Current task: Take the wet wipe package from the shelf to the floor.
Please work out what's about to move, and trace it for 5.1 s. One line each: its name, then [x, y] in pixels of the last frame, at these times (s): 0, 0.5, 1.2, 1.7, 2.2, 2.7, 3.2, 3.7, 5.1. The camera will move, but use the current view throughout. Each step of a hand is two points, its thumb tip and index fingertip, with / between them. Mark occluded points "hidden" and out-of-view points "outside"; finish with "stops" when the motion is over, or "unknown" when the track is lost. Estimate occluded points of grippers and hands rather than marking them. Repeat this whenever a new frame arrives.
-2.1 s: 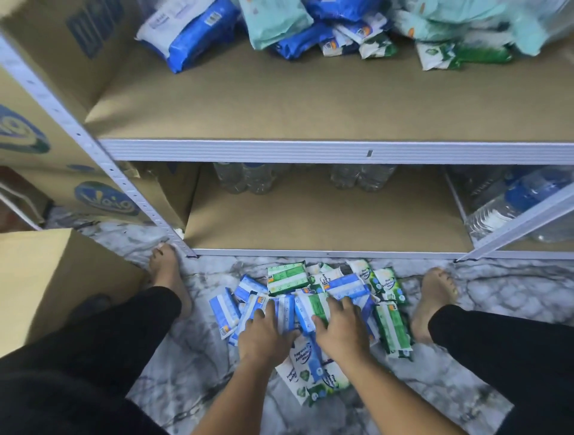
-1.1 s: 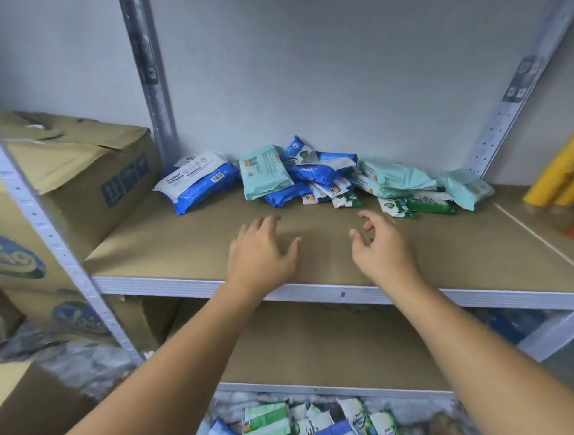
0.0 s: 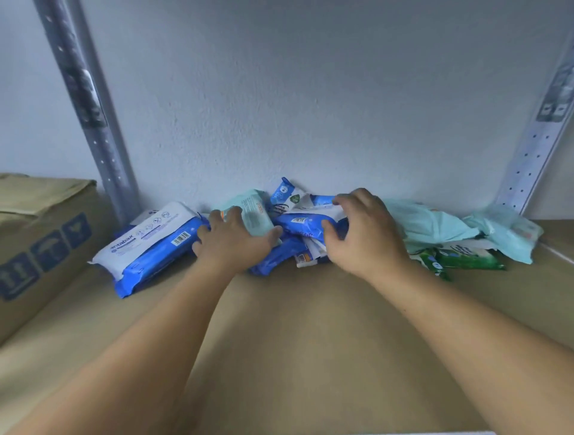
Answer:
mint green wet wipe pack: [248, 213] [245, 215] outside outside outside outside stops
large blue and white wet wipe pack: [312, 220] [303, 219] outside outside outside outside stops
large blue and white wet wipe pack with barcode: [151, 246] [151, 246] [151, 246] [151, 246] [151, 246] [151, 246] [151, 246] [162, 238] outside
blue Antabax wipe pack with white lid: [278, 255] [278, 255] [278, 255] [278, 255] [278, 255] [278, 255] [278, 255] [235, 234] outside
left hand: [280, 228]/[240, 213] [278, 232]/[232, 210] outside outside outside outside [97, 395]/[107, 331] [175, 258]/[163, 224] outside
right hand: [325, 221]/[336, 205] [292, 230]/[315, 218] outside outside outside outside [206, 355]/[216, 307] [221, 246]/[246, 216] outside

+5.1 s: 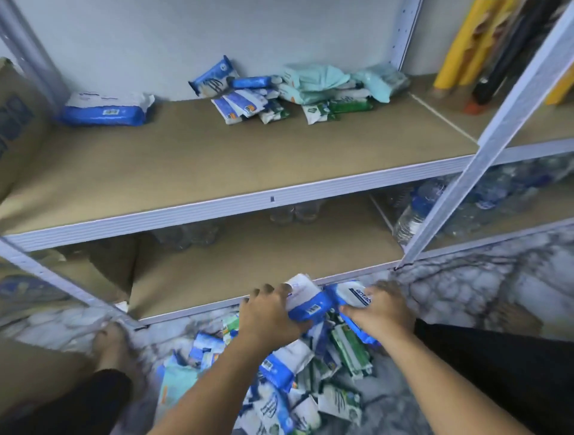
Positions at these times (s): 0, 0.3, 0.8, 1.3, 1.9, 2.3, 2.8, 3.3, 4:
large blue and white wet wipe pack with barcode: [305, 299] [309, 306] [306, 313] [298, 299] stops
blue Antabax wipe pack with white lid: [355, 305] [350, 317] [342, 313] [356, 301] stops
mint green wet wipe pack: [314, 76] [314, 76] [314, 76] [314, 76] [314, 76] [314, 76] [311, 74] [308, 78] [328, 213]
mint green wet wipe pack: [381, 82] [381, 82] [381, 82] [381, 82] [381, 82] [381, 82] [382, 89] [390, 87] [392, 232]
left hand: [316, 320]/[292, 289] [319, 315]/[302, 292] [312, 319]/[300, 290] [296, 288]/[288, 262] [308, 150]/[305, 125] [350, 77]/[339, 48] [334, 77]/[303, 66] [327, 89]/[305, 61] [344, 239]/[315, 181]
right hand: [336, 303]/[361, 298] [341, 306]/[357, 301] [336, 307]/[345, 299] [317, 274]/[316, 266] [373, 131]/[366, 118] [375, 80]/[383, 61] [363, 68]/[378, 77] [379, 88]/[402, 72] [379, 251]/[408, 212]

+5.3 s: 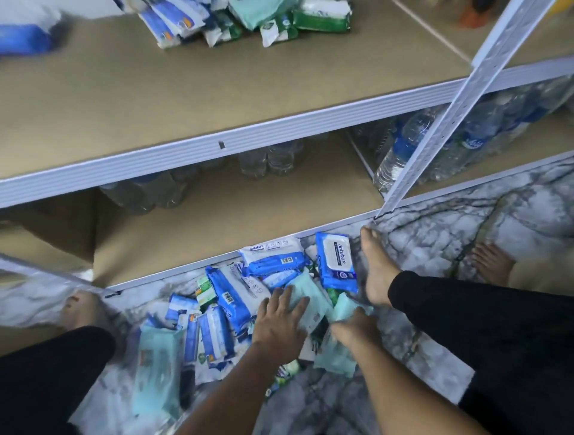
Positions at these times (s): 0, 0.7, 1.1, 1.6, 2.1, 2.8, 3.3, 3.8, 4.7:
mint green wet wipe pack: [307, 300] [295, 325] stops
mint green wet wipe pack: [342, 336] hidden hidden hidden hidden [355, 341] stops
small green and white wipe pack: [279, 30] [279, 30] [279, 30] [286, 29] [265, 54] [261, 299] [245, 398] [249, 407] hidden
small green and white wipe pack: [321, 19] [321, 19] [321, 19] [316, 23] [325, 53] [311, 247] [281, 388] [280, 395] hidden
left hand: [307, 326]/[305, 290] [261, 166]/[256, 124] [262, 47]/[254, 7] [298, 37]/[288, 36] [259, 69]/[243, 54] [259, 324]/[251, 288] [221, 413]/[240, 370] [226, 422]/[241, 384] [270, 135]/[274, 129]
right hand: [331, 328]/[350, 314] [329, 121]/[318, 120] [331, 12]/[325, 8] [327, 30]/[330, 22] [325, 61]/[351, 62] [310, 258]/[330, 251] [296, 395]/[298, 379] [302, 382]/[292, 373] [320, 105]/[352, 124]

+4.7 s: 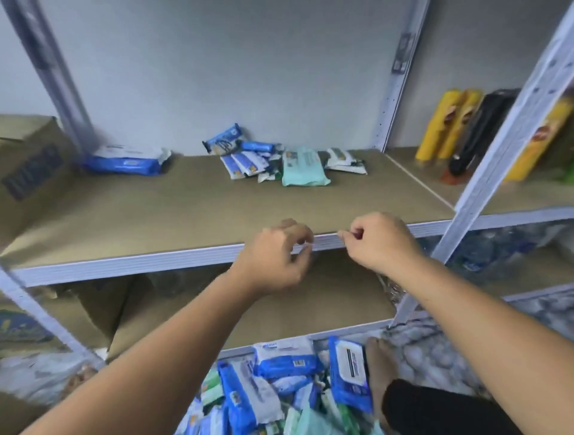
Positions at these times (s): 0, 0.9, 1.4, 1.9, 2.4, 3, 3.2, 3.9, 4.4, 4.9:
small green wipe pack with white stripe: [340, 156] [340, 156] [341, 160] [347, 153] [335, 166] [221, 394] outside outside outside outside
small green and white wipe pack: [347, 167] [347, 167] [359, 165] [363, 167] [370, 179] [276, 405] outside outside outside outside
left hand: [306, 250]/[308, 245] [351, 155]/[339, 159] [345, 169]/[333, 152] [350, 163]/[331, 161] [343, 181]/[322, 171] [228, 416]/[212, 415] outside outside [194, 413]/outside [192, 234]/[194, 236]
right hand: [342, 232]/[365, 247] [356, 170]/[358, 161] [361, 169]/[365, 165] [355, 170]/[364, 170] [361, 190]/[375, 181] [287, 416]/[299, 394] outside outside [241, 381]/[247, 387] [262, 219]/[263, 223]

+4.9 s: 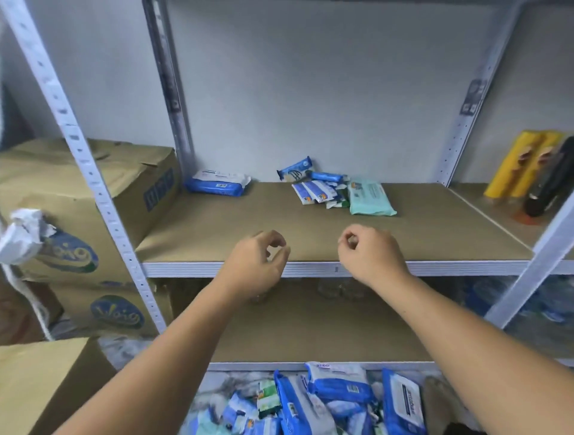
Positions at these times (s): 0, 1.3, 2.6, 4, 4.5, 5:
small blue and white wipe pack: [303, 193] [302, 197] [234, 355] outside outside outside
small blue and white wipe pack: [320, 190] [327, 194] [295, 364] outside outside outside
left hand: [287, 248]/[287, 249] [311, 198]/[293, 198] [243, 367]/[225, 329] outside [281, 346]/[267, 319] [300, 233]/[293, 208]
right hand: [344, 241]/[343, 244] [331, 198]/[338, 189] [294, 386]/[304, 375] outside [335, 334]/[326, 337] [353, 217]/[349, 217]

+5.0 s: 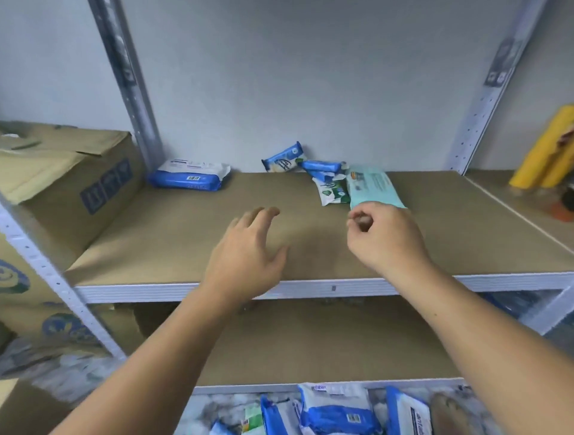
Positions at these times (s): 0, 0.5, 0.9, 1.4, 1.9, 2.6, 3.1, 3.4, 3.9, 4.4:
small blue wipe pack with printed logo: [284, 159] [284, 159] [287, 157] [265, 165] outside outside outside outside hidden hidden
small blue wipe pack with white stripe: [322, 166] [322, 166] [318, 163] [327, 175] outside outside outside outside hidden hidden
left hand: [285, 244]/[276, 210] [286, 168]/[278, 147] [278, 160]/[276, 156] [263, 176]/[253, 172] outside outside outside outside [268, 341]/[264, 309] [295, 198]/[301, 179]
right hand: [356, 222]/[350, 221] [322, 159]/[333, 147] [322, 162]/[329, 164] [327, 185]/[333, 175] outside outside outside outside [321, 303]/[323, 294] [333, 195]/[354, 188]

